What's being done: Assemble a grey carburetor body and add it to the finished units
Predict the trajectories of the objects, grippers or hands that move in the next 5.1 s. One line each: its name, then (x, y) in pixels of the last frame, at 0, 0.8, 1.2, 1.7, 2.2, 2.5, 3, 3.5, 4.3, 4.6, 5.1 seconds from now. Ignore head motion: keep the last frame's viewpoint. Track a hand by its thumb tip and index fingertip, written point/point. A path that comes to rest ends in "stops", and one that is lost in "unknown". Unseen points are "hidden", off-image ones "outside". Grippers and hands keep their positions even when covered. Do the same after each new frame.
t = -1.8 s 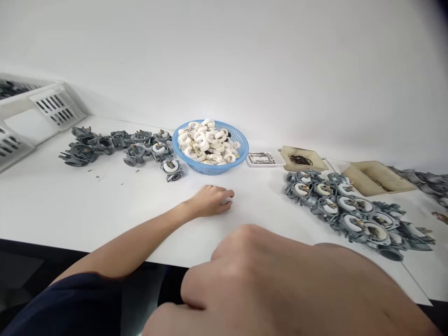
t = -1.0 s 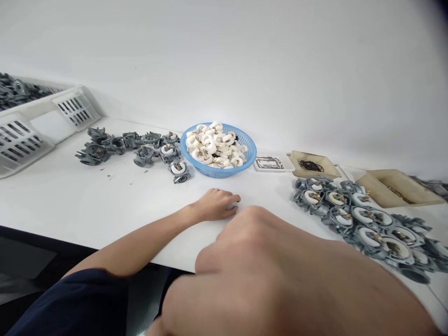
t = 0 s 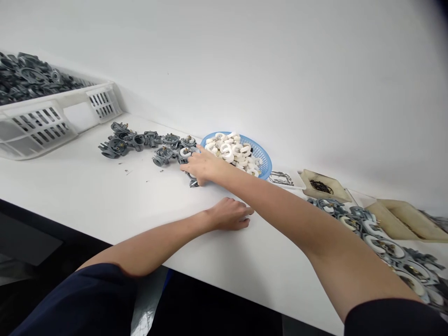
grey carburetor body with white float: (194, 179) (277, 199) (249, 204) (260, 218) (261, 227) (260, 227) stops
left hand: (245, 219)/(250, 216) (253, 217)/(256, 197) (254, 218)/(258, 197) (266, 229)/(267, 207) (270, 238)/(273, 217) (267, 235)/(273, 216) (270, 236)/(272, 215) (270, 235)/(272, 216) (268, 234)/(271, 216) stops
right hand: (203, 180)/(189, 174) (277, 209)/(274, 189) (249, 209)/(255, 189) (276, 229)/(268, 208) (278, 235)/(273, 220) (276, 232)/(271, 219) (275, 232)/(271, 218) (273, 230)/(269, 217) (273, 229)/(267, 216) (272, 229)/(266, 214) (268, 234)/(264, 213)

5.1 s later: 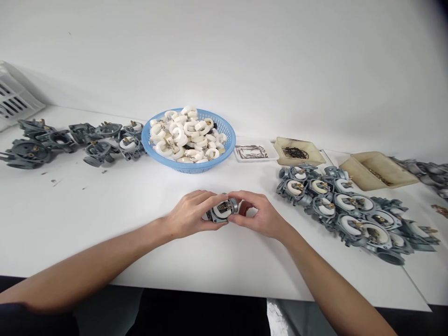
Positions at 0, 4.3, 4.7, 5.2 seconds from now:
right hand: (229, 220)/(224, 197) (241, 228)/(242, 235) (238, 195)/(247, 206) (245, 198)/(244, 211)

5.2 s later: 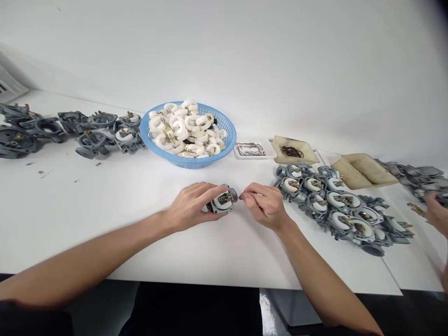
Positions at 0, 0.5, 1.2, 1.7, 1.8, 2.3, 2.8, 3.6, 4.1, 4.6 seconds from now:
grey carburetor body with white float: (223, 201) (224, 202) (225, 204) (223, 205) (223, 205) (224, 206) (226, 207) (347, 170) (367, 184) hidden
left hand: (227, 211)/(228, 191) (226, 212)/(229, 193) (225, 214)/(229, 191) (225, 214)/(226, 194) (226, 214)/(227, 195) (223, 215)/(227, 196) (225, 218)/(229, 194) (219, 201)/(223, 181) stops
right hand: (246, 194)/(244, 206) (238, 204)/(233, 196) (229, 219)/(226, 189) (233, 208)/(230, 202) (233, 208)/(231, 204) (229, 222)/(222, 192) (233, 220)/(224, 195) (339, 184)/(345, 159) (360, 182)/(375, 180) unknown

